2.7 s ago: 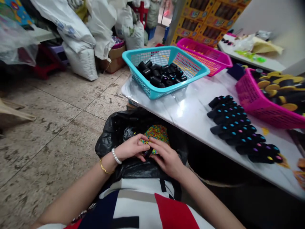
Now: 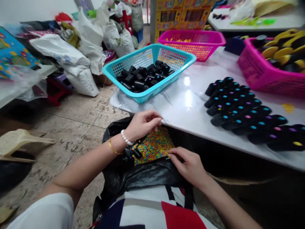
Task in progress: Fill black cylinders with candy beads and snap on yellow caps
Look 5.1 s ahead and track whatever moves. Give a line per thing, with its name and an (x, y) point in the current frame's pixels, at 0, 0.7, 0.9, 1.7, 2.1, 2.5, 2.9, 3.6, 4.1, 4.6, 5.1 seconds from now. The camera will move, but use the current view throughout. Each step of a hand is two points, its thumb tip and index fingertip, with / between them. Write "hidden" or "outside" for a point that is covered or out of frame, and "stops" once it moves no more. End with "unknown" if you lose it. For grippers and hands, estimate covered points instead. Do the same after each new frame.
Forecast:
black cylinder with purple dot: hidden (153, 142) (144, 157) (148, 159) (161, 132) (172, 107) stops
black cylinder with yellow dot: hidden hidden hidden hidden (140, 139) (139, 137) (144, 145) (143, 157) (146, 157) (148, 157) (181, 125)
left hand: (164, 119)/(163, 121) (135, 137)/(135, 133) (141, 143)/(141, 136) (136, 146)/(141, 139) (141, 143)/(139, 137) (144, 141)/(142, 137) (145, 147)/(141, 149) (136, 145)/(138, 140) (136, 146)/(136, 143) (136, 152)/(135, 148) (129, 165)/(132, 162)
right hand: (170, 154)/(166, 153) (154, 146)/(152, 145) (148, 157)/(144, 156) (152, 160)/(146, 157) (162, 137)/(161, 128) (171, 114)/(181, 106) (144, 153)/(140, 140) (145, 158)/(142, 157) (147, 153)/(146, 152) (149, 161)/(144, 155) (177, 130)/(182, 123)

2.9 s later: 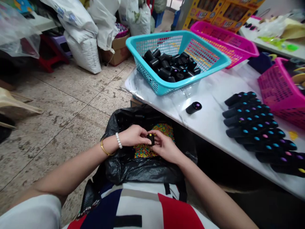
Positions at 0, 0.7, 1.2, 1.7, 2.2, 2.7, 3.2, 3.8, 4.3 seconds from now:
black cylinder with yellow dot: (151, 139) (145, 150) (148, 151) (152, 151) (200, 128) (203, 115) stops
black cylinder with blue dot: hidden hidden hidden hidden hidden (150, 143) (151, 142) (149, 142) (137, 155)
left hand: (151, 142)/(146, 142) (139, 137)/(141, 132) (139, 137)/(139, 135) (140, 144)/(138, 140) (131, 156)/(134, 153) (153, 146)/(151, 137) (140, 139)/(138, 134) (141, 135)/(139, 132) (140, 134)/(137, 133)
right hand: (150, 147)/(147, 133) (147, 151)/(143, 149) (150, 147)/(148, 146) (153, 156)/(148, 149) (194, 133)/(201, 127) (162, 148)/(164, 136) (151, 143)/(150, 138) (154, 142)/(149, 138) (140, 158)/(136, 153)

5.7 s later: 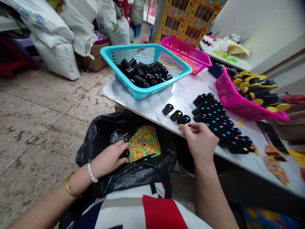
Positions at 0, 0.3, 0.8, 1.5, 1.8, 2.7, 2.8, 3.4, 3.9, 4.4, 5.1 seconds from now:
black cylinder with purple dot: (125, 153) (131, 148) (138, 147) (142, 159) (154, 155) (192, 127) stops
black cylinder with blue dot: hidden hidden hidden hidden hidden (130, 151) (125, 152) (123, 172) (130, 160) (141, 158) (161, 153)
left hand: (127, 158)/(130, 151) (134, 154)/(134, 140) (135, 173)/(135, 155) (127, 158)/(126, 152) (120, 131)/(119, 131) (133, 154)/(134, 146) (128, 157)/(129, 150) (122, 164)/(126, 161) (119, 149)/(123, 146) (121, 151)/(124, 150) (123, 155)/(130, 158)
right hand: (185, 126)/(191, 128) (147, 153)/(147, 143) (140, 150)/(134, 145) (143, 165)/(140, 156) (157, 159)/(156, 148) (139, 157)/(131, 148) (134, 161)/(127, 149) (127, 174)/(124, 167) (134, 162)/(128, 158) (129, 166)/(128, 166) (163, 157)/(162, 147)

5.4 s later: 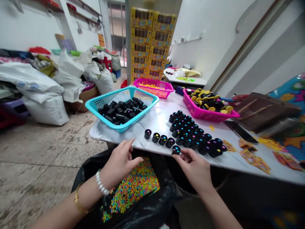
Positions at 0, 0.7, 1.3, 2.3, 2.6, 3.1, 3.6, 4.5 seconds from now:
black cylinder with purple dot: (148, 134) (158, 125) (166, 118) hidden hidden hidden hidden hidden
black cylinder with yellow dot: (156, 137) (158, 129) (164, 122) stops
black cylinder with blue dot: (163, 140) (164, 130) hidden hidden hidden hidden hidden hidden
black cylinder with purple dot: (170, 142) (171, 131) hidden hidden hidden hidden hidden hidden
black cylinder with blue dot: (176, 151) (168, 136) stops
left hand: (141, 158)/(137, 140) (164, 135)/(158, 125) (165, 126)/(166, 122) (115, 163)/(116, 155) (81, 202)/(71, 189) (107, 178)/(109, 169) (115, 187)/(115, 174) (135, 188)/(134, 179)
right hand: (174, 154)/(178, 153) (166, 140)/(169, 144) (167, 137)/(169, 141) (160, 154)/(162, 156) (122, 178)/(118, 176) (117, 181)/(112, 175) (133, 161)/(128, 151) (135, 166)/(134, 160)

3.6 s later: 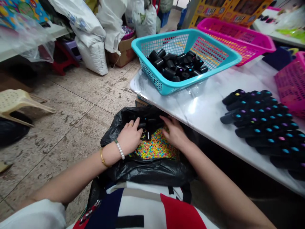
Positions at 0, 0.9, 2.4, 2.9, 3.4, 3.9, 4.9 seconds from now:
black cylinder with blue dot: hidden (162, 130) (213, 134) (198, 141) (243, 130) (237, 128) (237, 128)
black cylinder with blue dot: hidden (159, 147) hidden (152, 141) (153, 144) (157, 142) (161, 153)
left hand: (142, 142)/(144, 132) (159, 151)/(159, 143) (149, 147)/(153, 144) (150, 146)/(154, 141) (151, 147)/(157, 144) (160, 147)/(159, 141) (151, 141)/(153, 135)
right hand: (163, 129)/(161, 117) (162, 133)/(163, 128) (209, 139)/(216, 147) (196, 146)/(202, 138) (233, 135)/(253, 132) (203, 139)/(203, 134) (164, 153)/(160, 153)

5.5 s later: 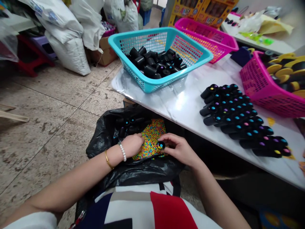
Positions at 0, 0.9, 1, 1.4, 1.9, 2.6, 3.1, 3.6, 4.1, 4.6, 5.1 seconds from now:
black cylinder with blue dot: (161, 145) (169, 145) (188, 140) (214, 126) (215, 126) (215, 126) (215, 126) (215, 126) (215, 126) (215, 126) hidden
black cylinder with blue dot: hidden hidden hidden hidden hidden (136, 143) (140, 153) (144, 151) (151, 148) (202, 135) (214, 125)
left hand: (141, 146)/(142, 144) (139, 146)/(139, 145) (139, 147)/(139, 145) (139, 146)/(140, 144) (133, 130)/(134, 125) (135, 134)/(135, 137) (132, 141)/(131, 134) (131, 140)/(131, 135) (133, 143)/(134, 137) (135, 142)/(135, 136) (138, 145)/(139, 138)
right hand: (163, 147)/(159, 140) (169, 150)/(168, 140) (185, 145)/(189, 136) (212, 129)/(219, 135) (151, 142)/(154, 143) (144, 145)/(136, 142) (142, 152)/(137, 147) (141, 151)/(142, 152) (152, 152)/(147, 145) (197, 141)/(202, 133) (219, 138)/(222, 146)

